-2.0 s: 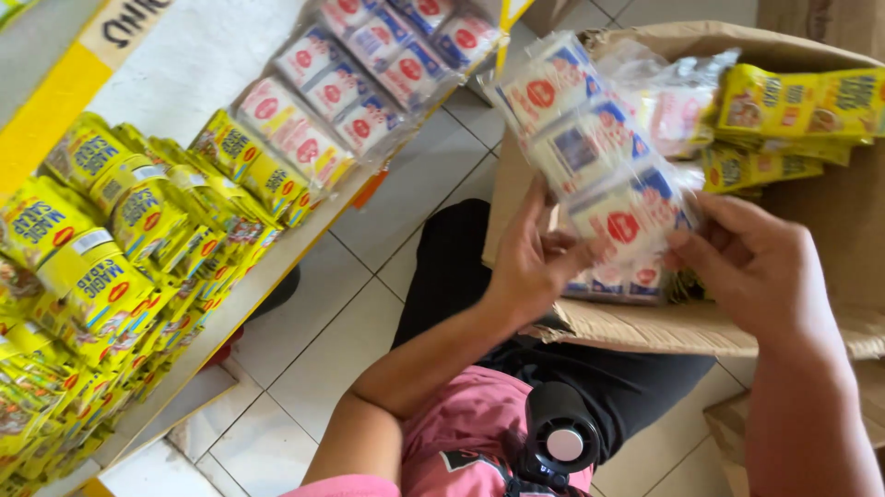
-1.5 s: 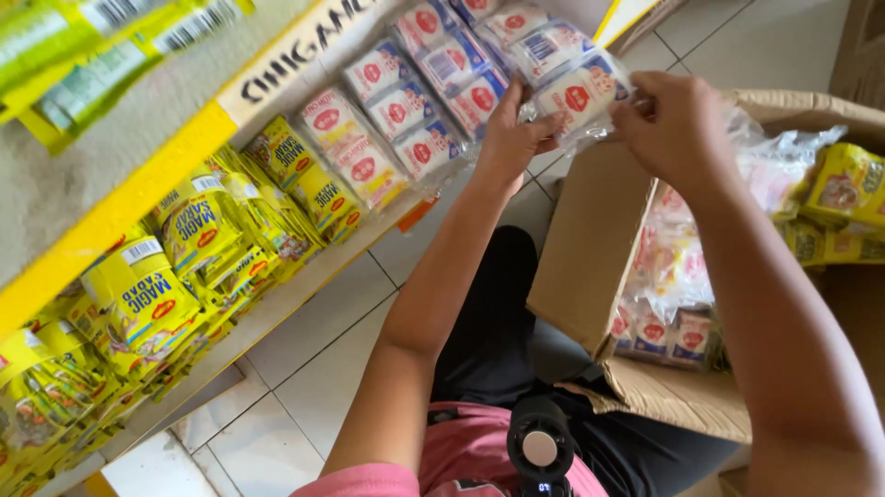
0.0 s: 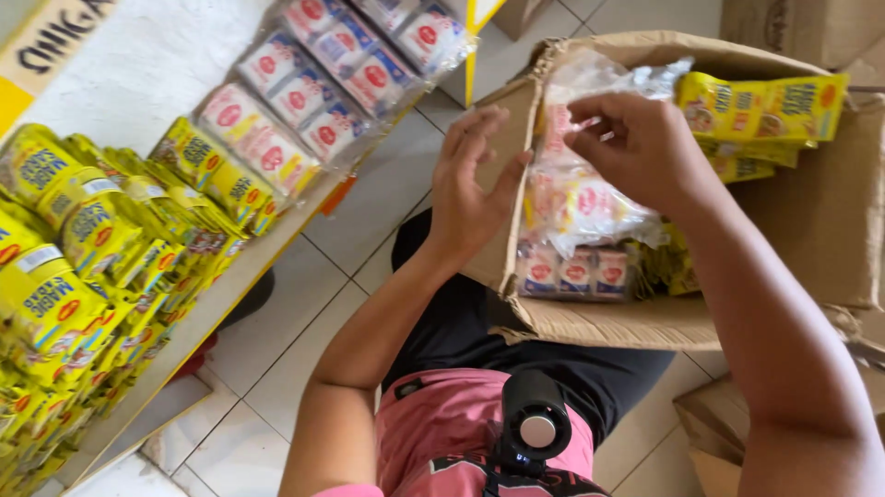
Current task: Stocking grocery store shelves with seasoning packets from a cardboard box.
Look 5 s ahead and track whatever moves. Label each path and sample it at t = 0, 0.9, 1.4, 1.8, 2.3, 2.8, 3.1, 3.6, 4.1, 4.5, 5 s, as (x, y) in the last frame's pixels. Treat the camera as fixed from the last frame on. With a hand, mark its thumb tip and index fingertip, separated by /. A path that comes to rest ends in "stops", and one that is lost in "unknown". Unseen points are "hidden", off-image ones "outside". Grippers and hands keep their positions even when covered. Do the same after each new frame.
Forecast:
yellow-and-white Ajinomoto sachet pack: (581, 207) (573, 197) (616, 221) (515, 189) (287, 153) (270, 141) (260, 147) (253, 144) (234, 150) stops
blue-and-white Ajinomoto sachet pack: (575, 272) (575, 272) (575, 272) (575, 272) (575, 272) (575, 272) (575, 272) (575, 272) (575, 272) (575, 272) (563, 255)
left hand: (525, 155)/(503, 115) (601, 232)/(604, 226) (614, 254)/(591, 226) (513, 286)/(479, 222) (313, 206)/(265, 182) (287, 190)/(235, 176) (283, 202)/(228, 186) (280, 200)/(223, 191) (384, 239)/(328, 207) (619, 267)/(617, 252) (603, 290)/(603, 277)
right hand: (572, 139)/(575, 113) (625, 221)/(632, 190) (671, 245)/(665, 239) (573, 244)/(579, 233) (329, 200)/(323, 171) (307, 175)/(290, 147) (298, 175)/(272, 152) (293, 179)/(274, 150) (421, 207)/(410, 176) (612, 251)/(608, 237) (613, 288)/(594, 256)

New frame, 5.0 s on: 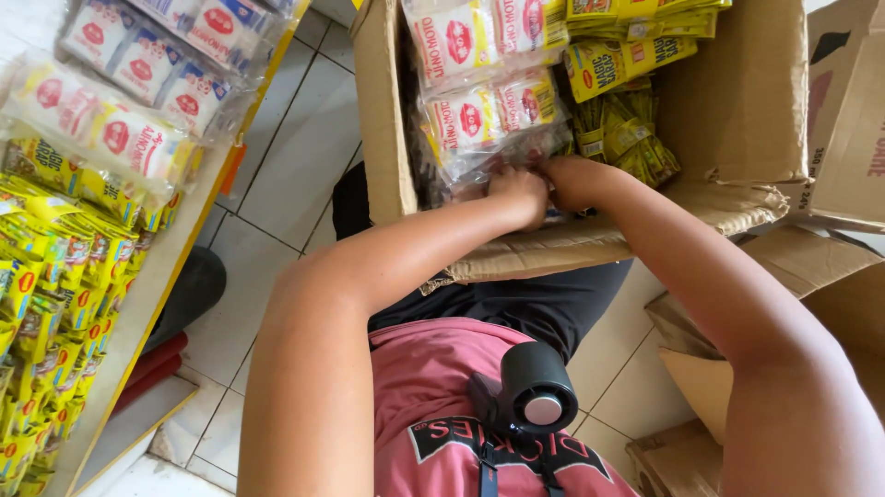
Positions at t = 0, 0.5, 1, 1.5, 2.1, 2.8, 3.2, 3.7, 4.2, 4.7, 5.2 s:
blue-and-white Ajinomoto sachet pack: (491, 179) (502, 190) (563, 202) (372, 126) (194, 87) (159, 82) (140, 58) stops
yellow-and-white Ajinomoto sachet pack: (491, 115) (491, 115) (491, 115) (491, 115) (491, 115) (491, 115) (491, 115) (491, 115) (472, 109) (475, 128) (514, 145)
left hand: (538, 208)/(538, 194) (530, 205)/(529, 194) (544, 253)/(509, 242) (396, 196)/(342, 140) (187, 144)/(160, 124) (188, 166)/(158, 153) (197, 173)/(151, 161) (428, 184)/(417, 148) (510, 158)/(497, 138) (498, 150)/(474, 145) (513, 153)/(496, 144)
right hand: (552, 203)/(528, 173) (562, 208)/(547, 187) (643, 195)/(623, 168) (475, 224)/(444, 120) (241, 142)/(197, 85) (198, 124)/(159, 78) (192, 123)/(155, 77) (453, 137)/(453, 104) (524, 118)/(516, 66) (519, 161)/(527, 104) (558, 193)/(564, 155)

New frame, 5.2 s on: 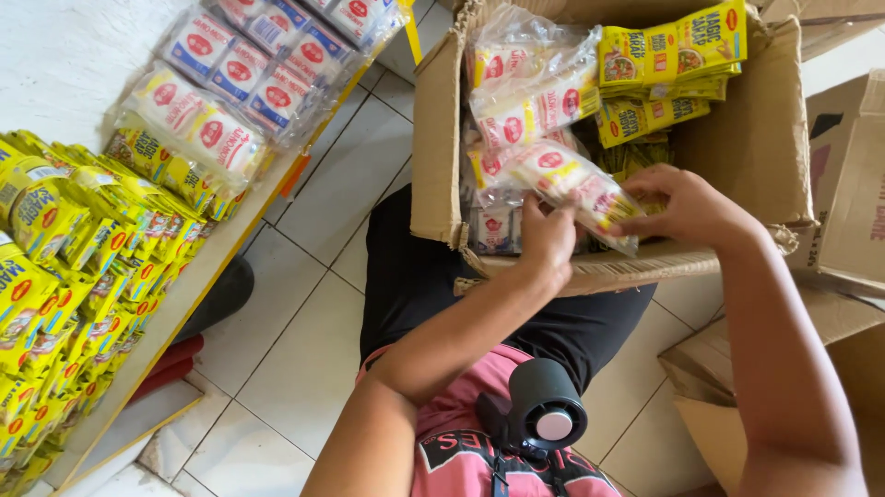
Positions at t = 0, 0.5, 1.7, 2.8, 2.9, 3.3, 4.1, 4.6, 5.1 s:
yellow-and-white Ajinomoto sachet pack: (574, 186) (411, 123) (237, 114) (216, 94) stops
yellow-and-white Ajinomoto sachet pack: (491, 166) (491, 166) (491, 166) (518, 168) (513, 171) (500, 173) (560, 207) (498, 168) (279, 163)
left hand: (574, 193)/(555, 185) (437, 182)/(409, 151) (261, 157)/(221, 146) (559, 208)/(551, 184) (557, 205)/(545, 184) (527, 194)/(532, 194) (577, 231)/(559, 223) (517, 243)/(494, 189) (310, 228)/(249, 196)
right hand: (615, 233)/(621, 200) (469, 209)/(466, 134) (268, 155)/(256, 109) (571, 166)/(574, 146) (563, 163)/(568, 146) (549, 158)/(560, 141) (602, 215)/(602, 202) (556, 242)/(558, 205) (330, 227)/(321, 188)

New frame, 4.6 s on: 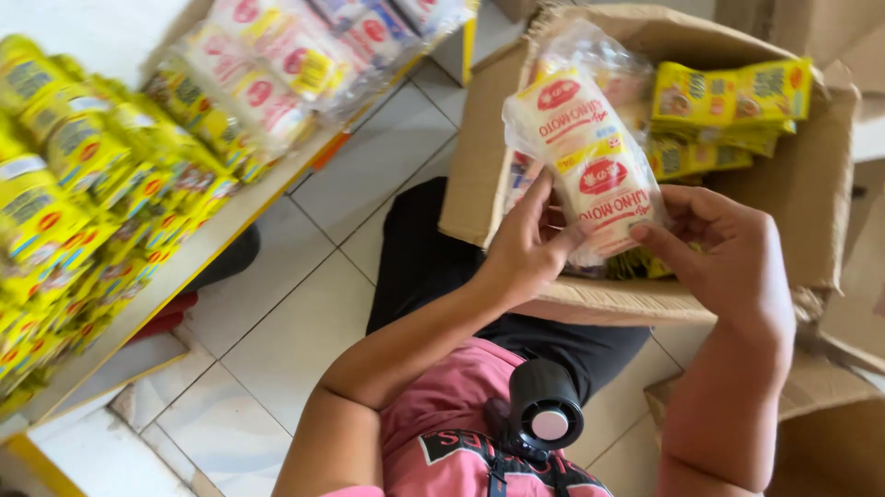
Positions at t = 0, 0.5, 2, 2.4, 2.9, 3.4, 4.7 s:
yellow-and-white Ajinomoto sachet pack: (584, 155) (359, 112) (258, 85) stops
yellow-and-white Ajinomoto sachet pack: (603, 142) (603, 142) (603, 142) (598, 155) (592, 167) (583, 167) (445, 101)
left hand: (591, 227)/(576, 174) (383, 180)/(331, 136) (337, 153)/(262, 126) (560, 171)/(545, 126) (630, 204)/(632, 212) (606, 187)/(598, 174) (467, 166)/(419, 123)
right hand: (638, 229)/(643, 196) (414, 178)/(412, 140) (388, 139)/(385, 103) (595, 130)/(603, 100) (656, 176)/(667, 139) (639, 179)/(645, 159) (518, 167)/(525, 126)

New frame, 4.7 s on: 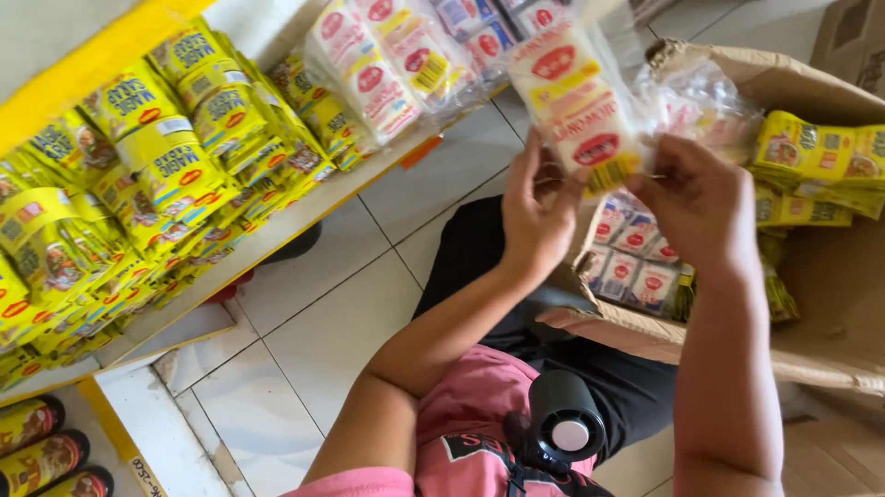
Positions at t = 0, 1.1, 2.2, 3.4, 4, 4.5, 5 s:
yellow-and-white Ajinomoto sachet pack: (578, 108) (404, 46) stops
yellow-and-white Ajinomoto sachet pack: (700, 180) (700, 180) (700, 180) (665, 205) (702, 223) (684, 175) (423, 126)
left hand: (586, 173)/(541, 126) (440, 96)/(416, 60) (750, 277)/(750, 244) (682, 231)/(684, 218) (709, 257)/(681, 243) (682, 265)/(640, 202) (449, 184)/(406, 148)
right hand: (636, 182)/(651, 143) (476, 84)/(484, 43) outside (715, 230)/(732, 189) (755, 253)/(755, 231) (731, 248)/(740, 226) (476, 172)/(476, 140)

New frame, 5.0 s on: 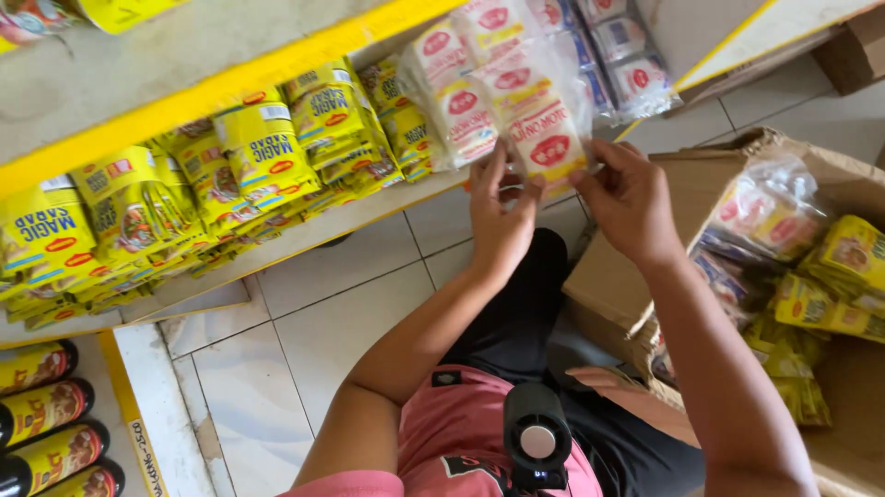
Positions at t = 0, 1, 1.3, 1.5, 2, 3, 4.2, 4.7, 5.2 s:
yellow-and-white Ajinomoto sachet pack: (536, 117) (465, 70) (449, 69) (455, 60) stops
yellow Magic Sarap sachet bundle: (850, 251) (850, 251) (850, 251) (850, 251) (850, 251) (850, 251) (573, 154) (413, 85) (401, 89)
left hand: (540, 179)/(507, 136) (458, 68)/(423, 50) (440, 65)/(417, 54) (442, 77)/(406, 65) (804, 265)/(809, 235) (770, 298)/(763, 297) (577, 242)/(543, 168) (424, 139)/(396, 113) (412, 137)/(393, 123)
right hand: (575, 173)/(582, 143) (483, 109)/(490, 76) (500, 125)/(515, 84) (547, 147)/(565, 109) (788, 281)/(817, 266) (775, 332)/(763, 321) (604, 229)/(608, 181) (446, 126)/(445, 92) (430, 132)/(414, 94)

